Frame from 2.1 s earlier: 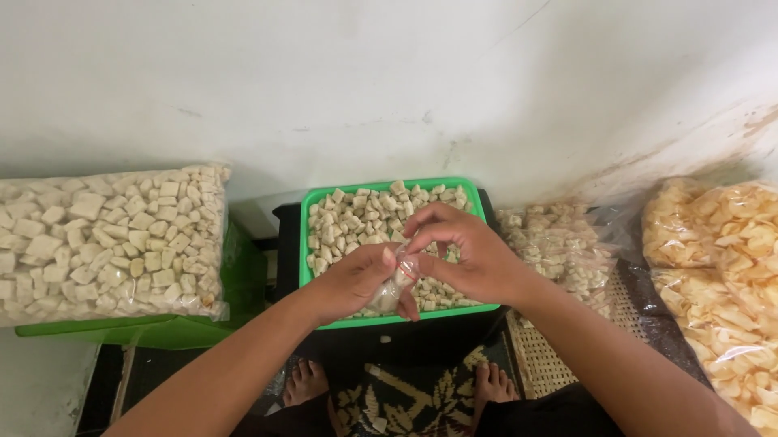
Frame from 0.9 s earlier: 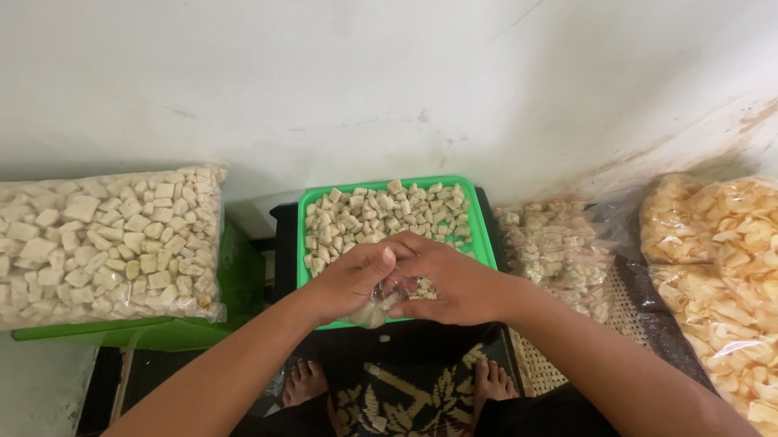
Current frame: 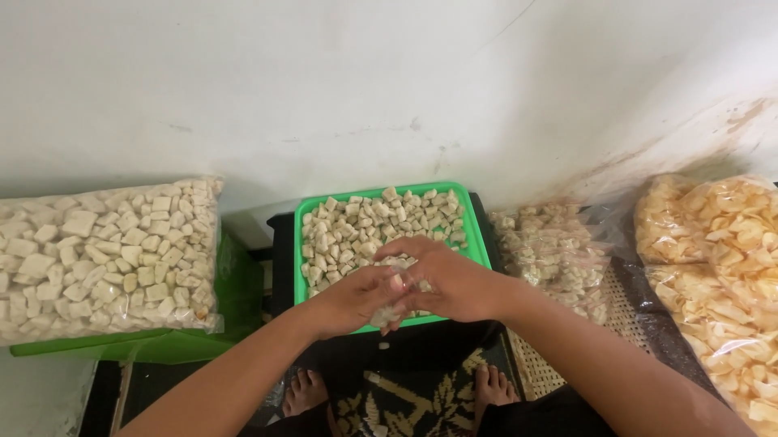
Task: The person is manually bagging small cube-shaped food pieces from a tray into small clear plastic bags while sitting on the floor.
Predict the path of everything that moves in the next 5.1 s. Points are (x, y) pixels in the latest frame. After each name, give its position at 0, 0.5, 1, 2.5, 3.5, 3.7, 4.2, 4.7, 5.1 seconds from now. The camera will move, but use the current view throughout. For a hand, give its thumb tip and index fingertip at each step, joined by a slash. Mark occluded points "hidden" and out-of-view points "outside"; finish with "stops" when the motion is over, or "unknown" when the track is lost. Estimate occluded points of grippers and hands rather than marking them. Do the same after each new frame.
small clear zip bag with food cubes: (394, 295) (393, 298) (389, 288) (326, 241) (364, 222) (367, 229) (379, 260) (382, 268) (388, 253)
pale food cube: hidden hidden hidden hidden hidden hidden (400, 220) (395, 237) (398, 230)
left hand: (403, 269)/(401, 308) (396, 260)/(405, 302) (393, 244)/(407, 270) (291, 209)/(348, 211) (345, 192)/(382, 208) (345, 190)/(386, 212) (364, 217)/(395, 259) (370, 220)/(397, 275) (385, 227)/(400, 257)
right hand: (392, 311)/(391, 307) (380, 300)/(382, 294) (437, 226)/(427, 224) (403, 240)/(386, 206) (406, 249)/(396, 235) (404, 245)/(394, 228) (406, 224)/(411, 203) (399, 236)/(399, 218) (405, 231)/(406, 212)

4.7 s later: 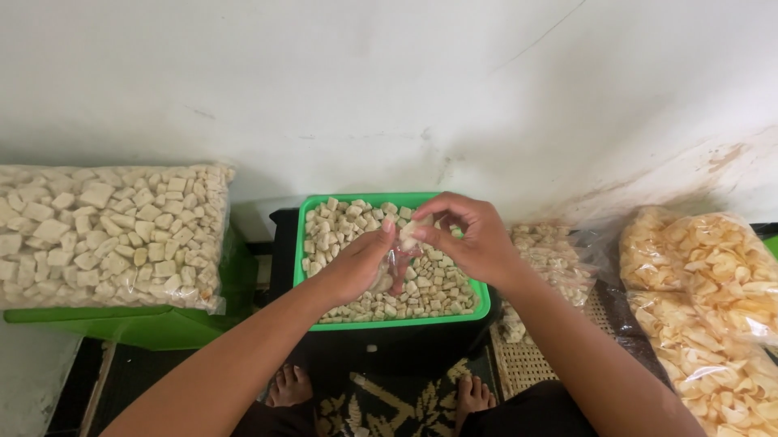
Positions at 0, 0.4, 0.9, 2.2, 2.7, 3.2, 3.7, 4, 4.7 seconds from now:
small clear zip bag with food cubes: (394, 262) (401, 249) (404, 248) (392, 255) (390, 262) (389, 270) (402, 258) (408, 264) (400, 273)
pale food cube: (410, 233) (412, 227) (408, 235) (413, 242) (396, 253) hidden hidden hidden hidden
left hand: (387, 215)/(406, 271) (401, 223)/(411, 254) (399, 231)/(404, 250) (380, 214)/(411, 256) (388, 216)/(416, 255) (396, 226)/(415, 251) (412, 285)/(411, 251) (412, 291)/(418, 269) (406, 254)/(415, 264)
right hand: (414, 232)/(415, 215) (420, 229)/(420, 212) (410, 243)/(407, 246) (412, 245)/(411, 229) (407, 252)/(406, 233) (395, 271)/(405, 256) (410, 242)/(412, 250) (414, 237)/(411, 254) (403, 269)/(409, 267)

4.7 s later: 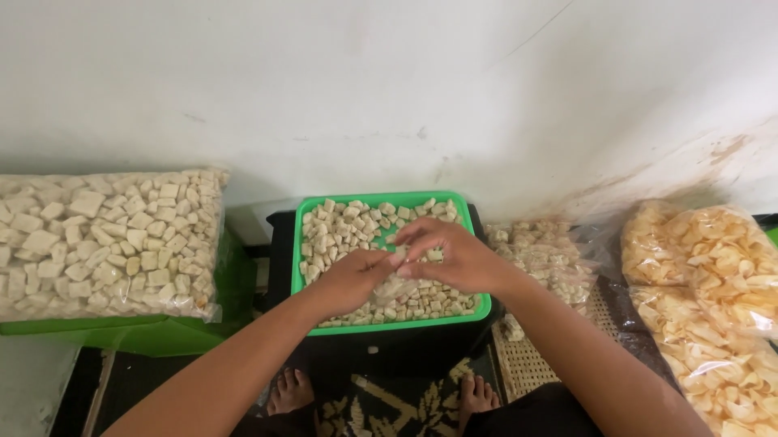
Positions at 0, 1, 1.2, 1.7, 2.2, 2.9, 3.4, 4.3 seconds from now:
small clear zip bag with food cubes: (394, 279) (385, 286) (379, 298) (372, 268) (378, 273) (374, 288) (375, 274) (368, 262)
left hand: (400, 260)/(410, 268) (403, 271)/(398, 269) (405, 278)/(402, 288) (359, 222)/(394, 254) (376, 231)/(398, 280) (384, 237)/(394, 285) (365, 214)/(398, 271) (346, 211)/(392, 249)
right hand: (397, 275)/(403, 273) (398, 289)/(391, 290) (396, 284)/(389, 297) (430, 286)/(422, 282) (411, 242)/(394, 231) (384, 273)/(376, 277) (384, 263)/(382, 265) (405, 277)/(400, 271)

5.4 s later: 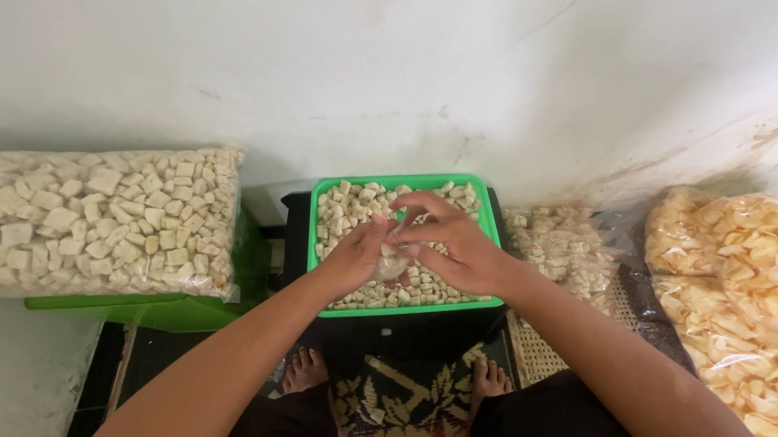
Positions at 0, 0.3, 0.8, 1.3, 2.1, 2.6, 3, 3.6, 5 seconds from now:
small clear zip bag with food cubes: (391, 255) (386, 257) (394, 246) (395, 246) (384, 239) (391, 242) (396, 243) (393, 253) (394, 240)
pale food cube: hidden hidden hidden hidden hidden (435, 220) (414, 222) hidden hidden
left hand: (380, 212)/(412, 252) (364, 205)/(411, 231) (379, 208)/(414, 237) (415, 248)/(416, 242) (350, 192)/(404, 226) (368, 203)/(407, 235) (383, 206)/(412, 235) (389, 213)/(414, 248) (372, 203)/(412, 239)
right hand: (407, 243)/(388, 247) (390, 265)/(380, 244) (411, 226)/(391, 225) (409, 233)/(405, 239) (456, 251)/(448, 248) (443, 226)/(437, 218) (419, 228)/(424, 220) (406, 246)/(399, 247) (433, 212)/(437, 203)

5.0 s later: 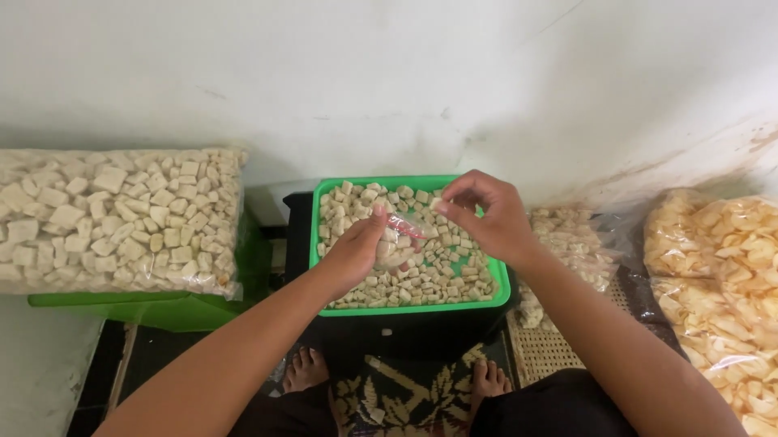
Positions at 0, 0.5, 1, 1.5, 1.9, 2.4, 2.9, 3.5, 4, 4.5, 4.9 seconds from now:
small clear zip bag with food cubes: (399, 239) (400, 249) (400, 248) (404, 236) (408, 234) (412, 243) (420, 244) (510, 226) (701, 212) (619, 274) (617, 269)
pale food cube: (438, 204) (406, 237) hidden hidden hidden hidden hidden hidden hidden hidden hidden
left hand: (378, 202)/(416, 238) (384, 210)/(412, 234) (396, 218)/(420, 241) (388, 207)/(415, 219) (397, 217)/(393, 215) (402, 228)/(395, 231) (423, 228)/(411, 226) (511, 206)/(488, 209) (549, 228)/(539, 235) (470, 231)/(468, 239) (453, 235)/(451, 243)
right hand: (438, 212)/(441, 203) (408, 241)/(403, 246) (407, 239)/(400, 212) (422, 224)/(421, 218) (430, 218)/(429, 216) (425, 227)/(426, 228) (420, 227)/(423, 226) (518, 227)/(524, 205) (722, 212)/(723, 204) (602, 280)/(597, 276) (597, 283)/(602, 280)

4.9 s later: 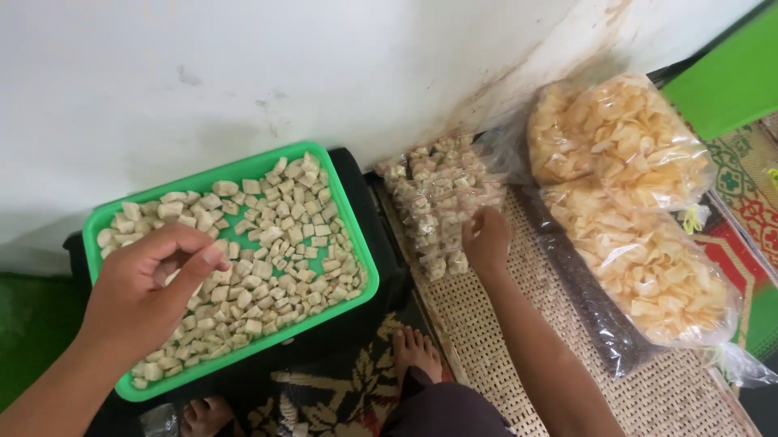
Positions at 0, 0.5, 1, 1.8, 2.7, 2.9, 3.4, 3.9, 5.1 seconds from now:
small clear zip bag with food cubes: (483, 206) (495, 239) (495, 239) hidden hidden hidden hidden hidden hidden
left hand: (214, 257)/(221, 265) (196, 276)/(218, 280) unknown
right hand: (471, 224)/(474, 219) (465, 246)/(468, 241) (416, 413)/(382, 374) outside outside outside outside outside outside

